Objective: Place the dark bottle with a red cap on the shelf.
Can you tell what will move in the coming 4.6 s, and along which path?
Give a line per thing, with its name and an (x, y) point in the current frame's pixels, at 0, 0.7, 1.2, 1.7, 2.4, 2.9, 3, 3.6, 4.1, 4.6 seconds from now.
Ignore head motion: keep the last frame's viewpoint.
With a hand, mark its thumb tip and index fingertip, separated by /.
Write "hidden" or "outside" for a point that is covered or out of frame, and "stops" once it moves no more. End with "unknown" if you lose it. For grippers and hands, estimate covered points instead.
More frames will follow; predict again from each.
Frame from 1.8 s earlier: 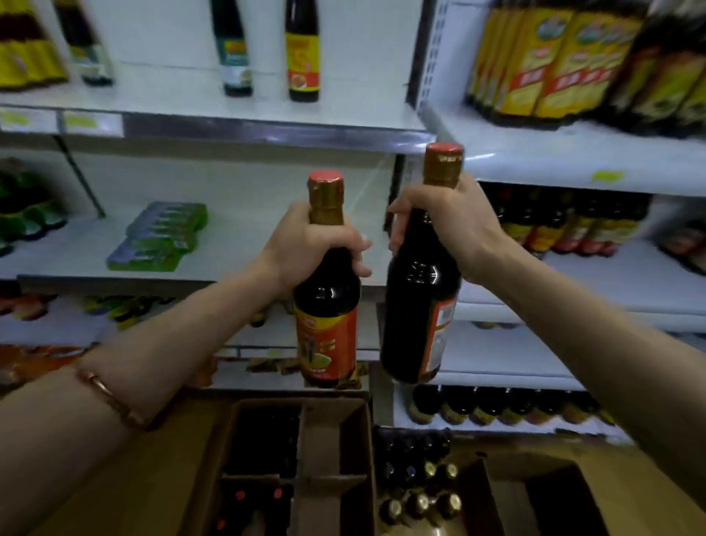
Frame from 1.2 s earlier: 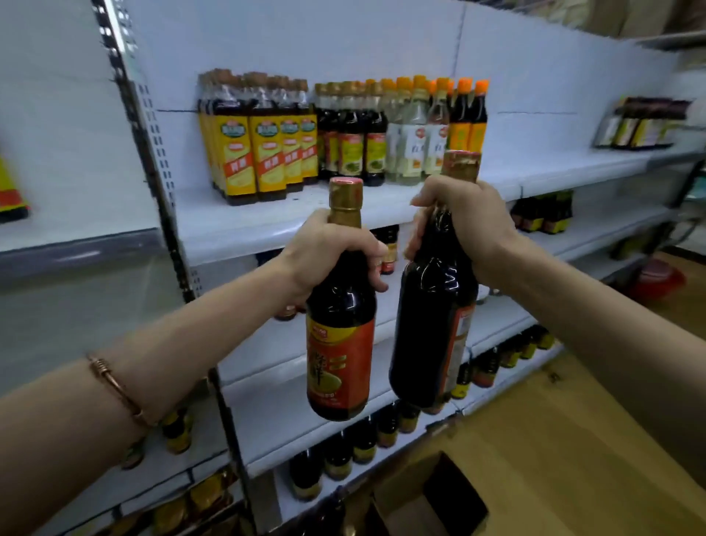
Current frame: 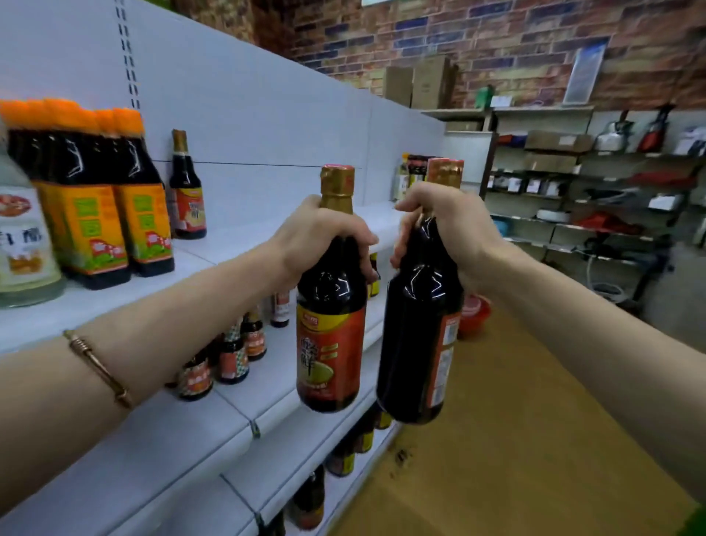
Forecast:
dark bottle with red cap and red label: (331, 302) (345, 196) (280, 186) (244, 190) (221, 191) (222, 192) (216, 191) (204, 192) (193, 189) (185, 189)
dark bottle with red cap and red label: (422, 307) (377, 198) (315, 188) (276, 193) (248, 190) (243, 192) (245, 191) (230, 194) (216, 192) (211, 192)
left hand: (372, 245)/(365, 258) (350, 171)/(346, 175) (274, 157)/(275, 163) (231, 163)/(233, 170) (213, 153)/(195, 155) (223, 212)/(180, 178) (217, 211)/(174, 176) (209, 222)/(158, 197) (193, 220)/(138, 190) (188, 221)/(132, 191)
right hand: (396, 208)/(397, 242) (356, 147)/(362, 163) (287, 143)/(295, 157) (241, 156)/(251, 170) (217, 160)/(221, 167) (224, 181)/(223, 177) (223, 178)/(222, 176) (224, 229)/(221, 203) (208, 227)/(212, 207) (200, 227)/(208, 207)

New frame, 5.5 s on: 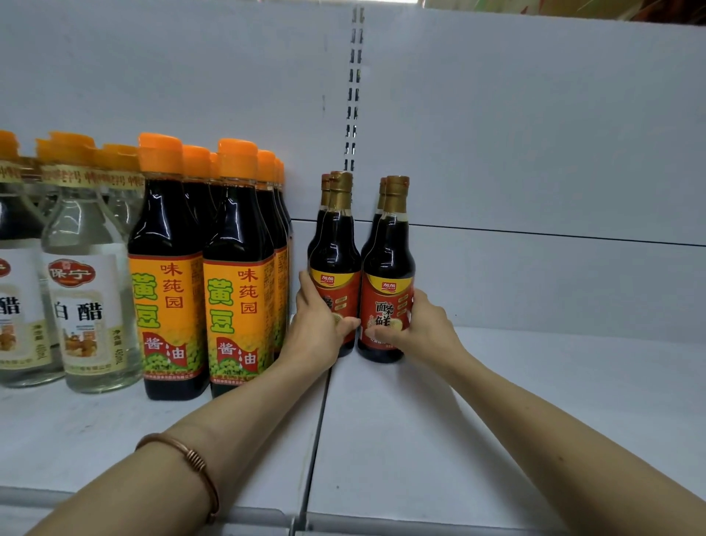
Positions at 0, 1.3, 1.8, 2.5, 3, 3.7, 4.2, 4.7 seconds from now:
dark bottle with red cap and red label: (334, 271) (293, 432) hidden hidden hidden hidden hidden hidden
dark bottle with red cap and red label: (387, 279) (410, 470) hidden hidden hidden hidden hidden hidden

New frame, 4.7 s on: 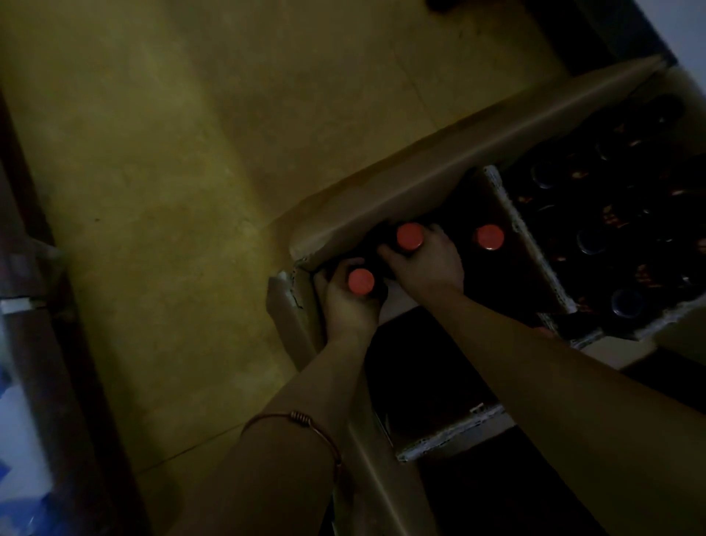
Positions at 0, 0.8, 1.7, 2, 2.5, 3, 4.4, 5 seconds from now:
dark bottle with red cap and red label: (362, 294) (415, 449) hidden hidden hidden hidden hidden hidden
dark bottle with red cap and red label: (409, 251) outside hidden hidden hidden hidden hidden hidden

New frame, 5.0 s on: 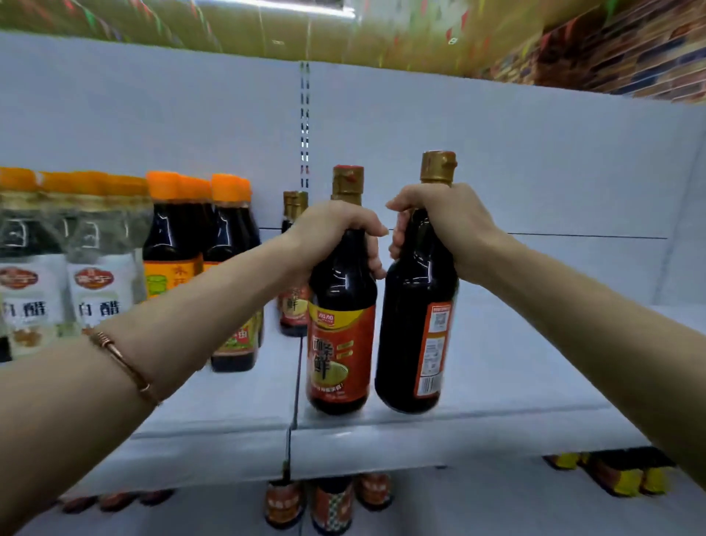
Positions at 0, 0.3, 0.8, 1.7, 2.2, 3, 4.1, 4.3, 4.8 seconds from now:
dark bottle with red cap and red label: (341, 301) (303, 290) (304, 281) (302, 285) (300, 283) (298, 280) (298, 279) (297, 278) (312, 284)
dark bottle with red cap and red label: (419, 296) (376, 293) (358, 282) (351, 284) (362, 284) (349, 282) (346, 279) (345, 279) (357, 284)
left hand: (385, 237)/(377, 258) (338, 242)/(332, 256) (324, 230)/(326, 243) (332, 327)/(291, 268) (327, 333)/(285, 288) (319, 328)/(282, 286) (321, 328)/(276, 284) (322, 327)/(278, 286) (315, 334)/(308, 313)
right hand: (387, 207)/(396, 223) (346, 226)/(355, 236) (332, 226)/(338, 238) (341, 253)/(350, 241) (351, 266)/(368, 245) (336, 322)/(352, 275) (332, 321)/(349, 279) (332, 321)/(349, 280) (334, 329)/(341, 309)

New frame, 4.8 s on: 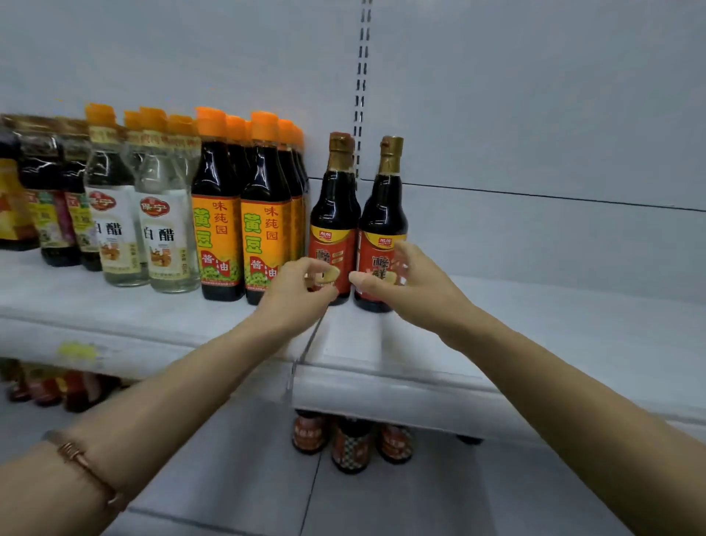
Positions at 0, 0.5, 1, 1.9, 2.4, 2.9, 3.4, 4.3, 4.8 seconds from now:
left hand: (336, 282)/(334, 262) (163, 374)/(173, 357) outside unknown
right hand: (348, 276)/(359, 257) (185, 325)/(203, 302) outside unknown

